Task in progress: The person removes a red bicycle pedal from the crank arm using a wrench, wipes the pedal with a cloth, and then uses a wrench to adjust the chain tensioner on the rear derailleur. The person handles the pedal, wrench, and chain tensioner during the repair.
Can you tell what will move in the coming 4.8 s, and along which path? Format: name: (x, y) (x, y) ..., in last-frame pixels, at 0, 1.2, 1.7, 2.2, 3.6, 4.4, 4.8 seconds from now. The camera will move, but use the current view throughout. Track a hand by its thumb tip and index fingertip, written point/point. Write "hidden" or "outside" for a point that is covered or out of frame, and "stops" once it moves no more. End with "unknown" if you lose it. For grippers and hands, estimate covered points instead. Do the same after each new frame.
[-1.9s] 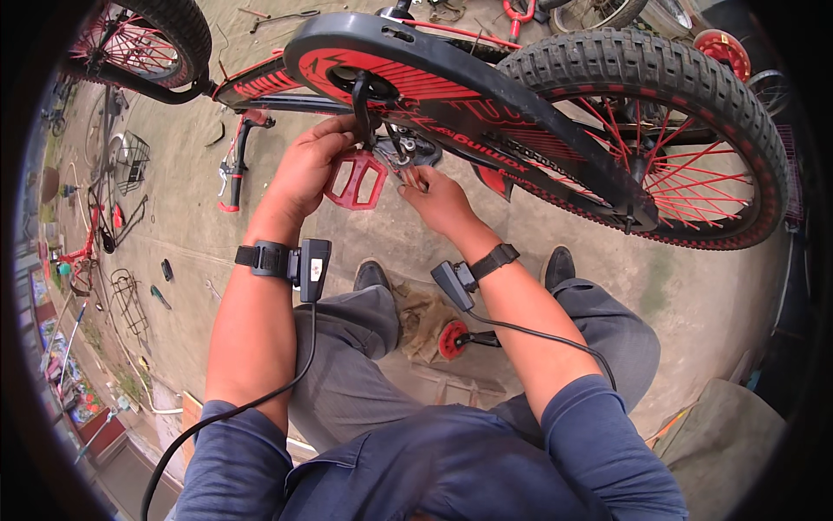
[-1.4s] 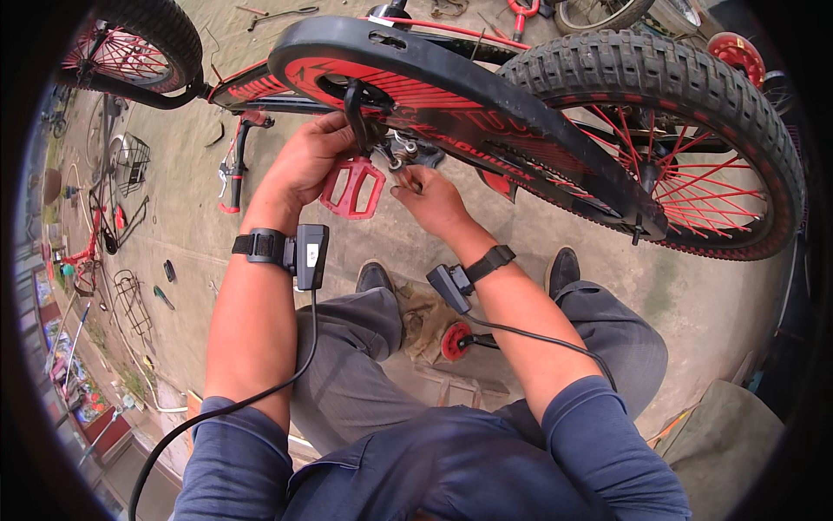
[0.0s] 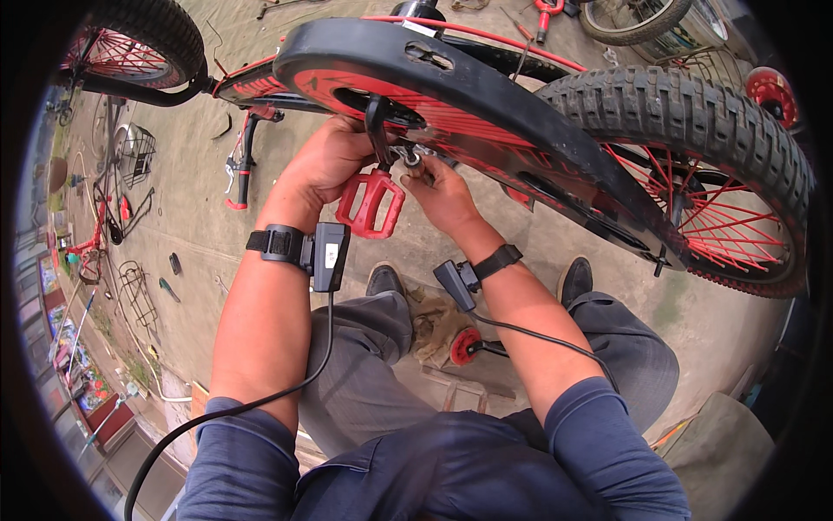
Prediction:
right hand: (401, 180)/(403, 167) (398, 174)/(401, 162) (396, 173)/(398, 151) (400, 176)/(401, 148) (397, 162)/(393, 144) stops

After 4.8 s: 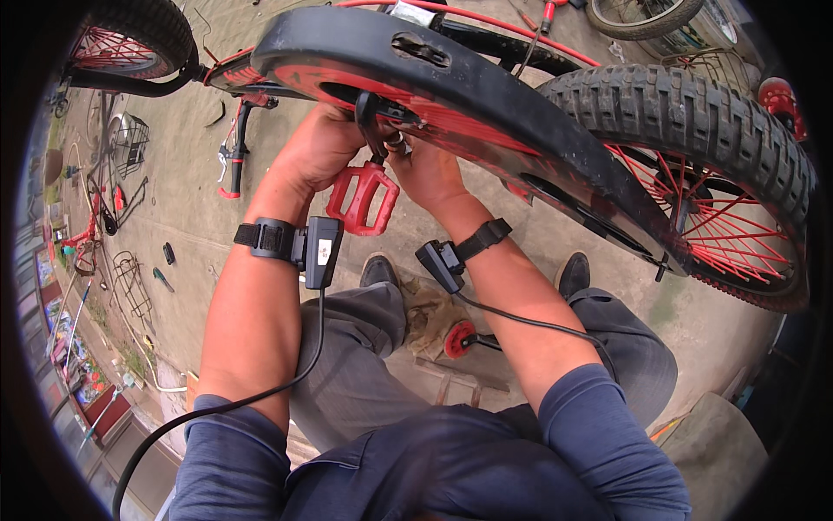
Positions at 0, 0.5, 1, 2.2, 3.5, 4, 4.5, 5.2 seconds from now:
screwdriver with stars-and-stripes handle: (398, 146) (401, 145) (403, 149) (454, 204) (534, 315) (534, 313) (524, 297) (486, 290)
red bicycle pedal: (363, 199) (363, 199) (363, 199) (363, 199) (362, 176) (363, 187) (364, 199) (364, 199)
left hand: (390, 122)/(397, 112) (388, 126)/(398, 111) (388, 121)/(394, 112) (356, 108)/(371, 109) (384, 189)/(347, 156) (355, 156)/(313, 128) (281, 155)/(257, 131) (234, 213)/(216, 177)
right hand: (391, 150)/(389, 128) (393, 151)/(391, 128) (385, 163)/(394, 134) (438, 219)/(456, 204) (529, 335)/(534, 313) (533, 341)/(539, 314) (520, 310)/(528, 296) (494, 297)/(496, 288)

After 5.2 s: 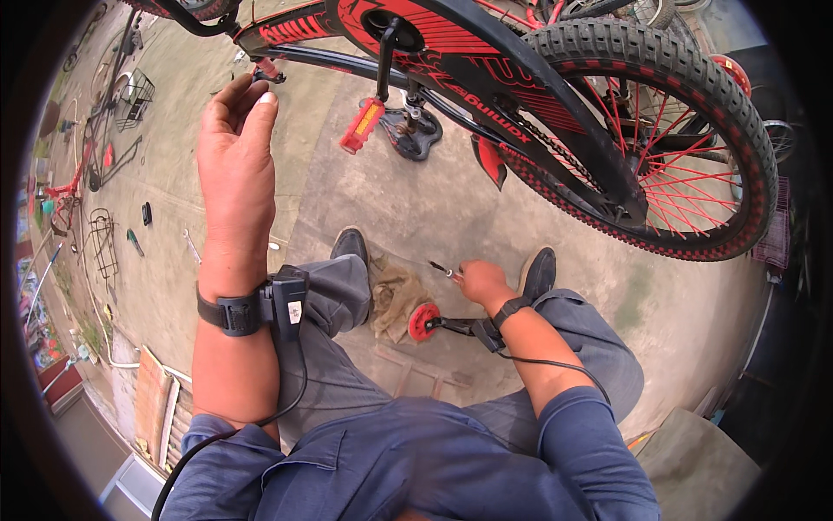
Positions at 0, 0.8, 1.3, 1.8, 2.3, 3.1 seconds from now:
screwdriver with stars-and-stripes handle: (453, 274) (416, 309) stops
black and red chain guard: (488, 78) (489, 68) (493, 65) stops
right hand: (461, 281)/(463, 273) (579, 159)/(596, 137) (592, 148)/(608, 126) (597, 143)/(611, 121) (600, 146)/(617, 122) (610, 168)/(626, 144)

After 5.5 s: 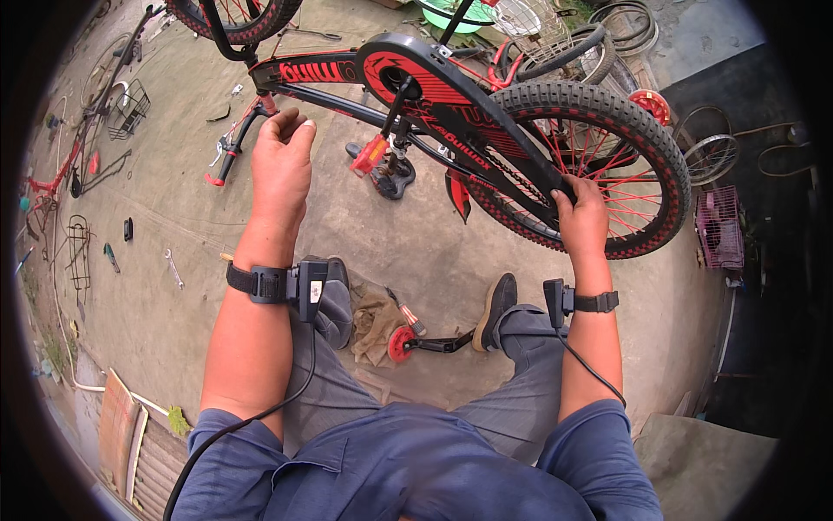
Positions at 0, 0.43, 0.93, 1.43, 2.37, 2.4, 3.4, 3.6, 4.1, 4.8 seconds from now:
black and red chain guard: (465, 120) (460, 132) (460, 133) (466, 115) (462, 118) (463, 117) (467, 128) (467, 128) (475, 133) (474, 153)
right hand: (559, 193)/(568, 176) (532, 226)/(543, 210) (527, 221)/(537, 208) (558, 190)/(565, 173) (559, 193)/(571, 176) (560, 194)/(571, 177) (598, 242)/(606, 231) (583, 237)/(591, 223) (570, 225)/(578, 214) (545, 257)/(550, 242)

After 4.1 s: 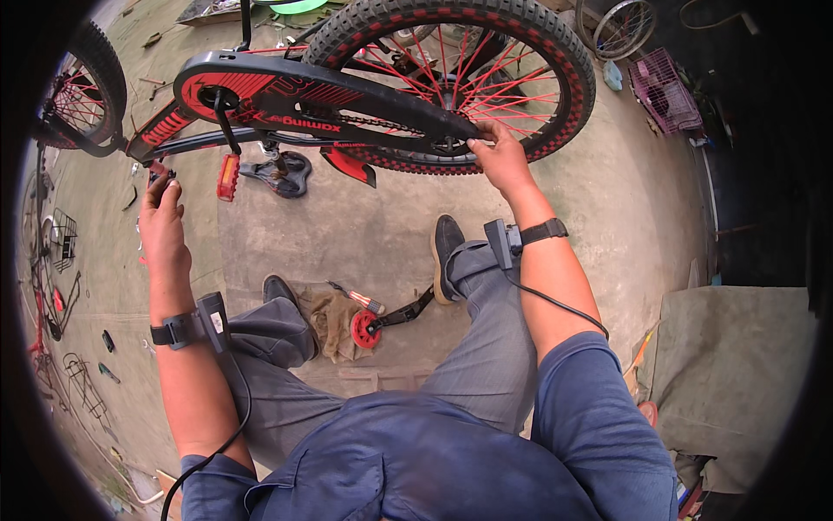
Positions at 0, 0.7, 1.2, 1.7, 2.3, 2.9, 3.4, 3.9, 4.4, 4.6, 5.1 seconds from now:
screwdriver with stars-and-stripes handle: (358, 297) (358, 297) (358, 297) (358, 297) (358, 297) (364, 299) (339, 277) (251, 273) (178, 275) (154, 270) (146, 257)
black and red chain guard: (319, 102) (316, 122) (306, 116) (291, 113) (291, 113) (291, 113) (291, 113) (291, 113) (291, 113) (286, 105) (319, 95)
left hand: (171, 182)/(170, 174) (172, 180)/(169, 173) (176, 178)/(170, 174) (173, 175)/(168, 170) (150, 195)/(150, 181) (163, 201)/(161, 190) (178, 204)/(172, 194) (230, 256)/(227, 246) (172, 269)/(179, 262) (153, 272)/(155, 259) (139, 269)/(150, 254)
right hand: (469, 143)/(475, 128) (457, 186)/(459, 169) (451, 181)/(456, 163) (455, 200)/(460, 194) (391, 313)/(379, 305) (383, 322)/(379, 322) (350, 293)/(352, 286) (270, 307)/(273, 278) (221, 179)/(224, 120) (223, 85)/(239, 20) (236, 68)/(261, 36)

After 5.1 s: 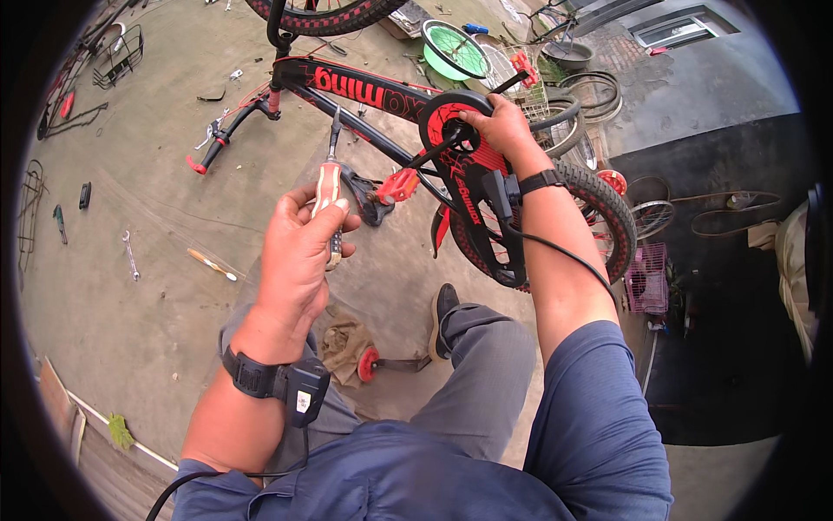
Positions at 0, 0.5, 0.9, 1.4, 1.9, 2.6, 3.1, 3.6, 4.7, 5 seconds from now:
screwdriver with stars-and-stripes handle: (328, 189) (334, 151) (359, 138) (374, 174) (391, 173) stops
black and red chain guard: (474, 176) (482, 176) (489, 174) (520, 178) (519, 170) (527, 170) (524, 171) (520, 172) stops
left hand: (343, 199)/(326, 188) (340, 168)/(331, 152) (355, 142)/(351, 134) (359, 174)/(361, 171) (380, 174)/(383, 172) (388, 176)/(390, 174) (387, 163)/(394, 167) (378, 167)/(391, 163) stops
right hand: (461, 116)/(481, 107) (474, 110)/(486, 104) (486, 113)/(494, 107) (515, 114)/(521, 107) (522, 113)/(524, 104) (529, 113)/(532, 103) (525, 114)/(529, 104) (522, 115)/(528, 104) (519, 114)/(521, 102) (516, 113)/(521, 101)

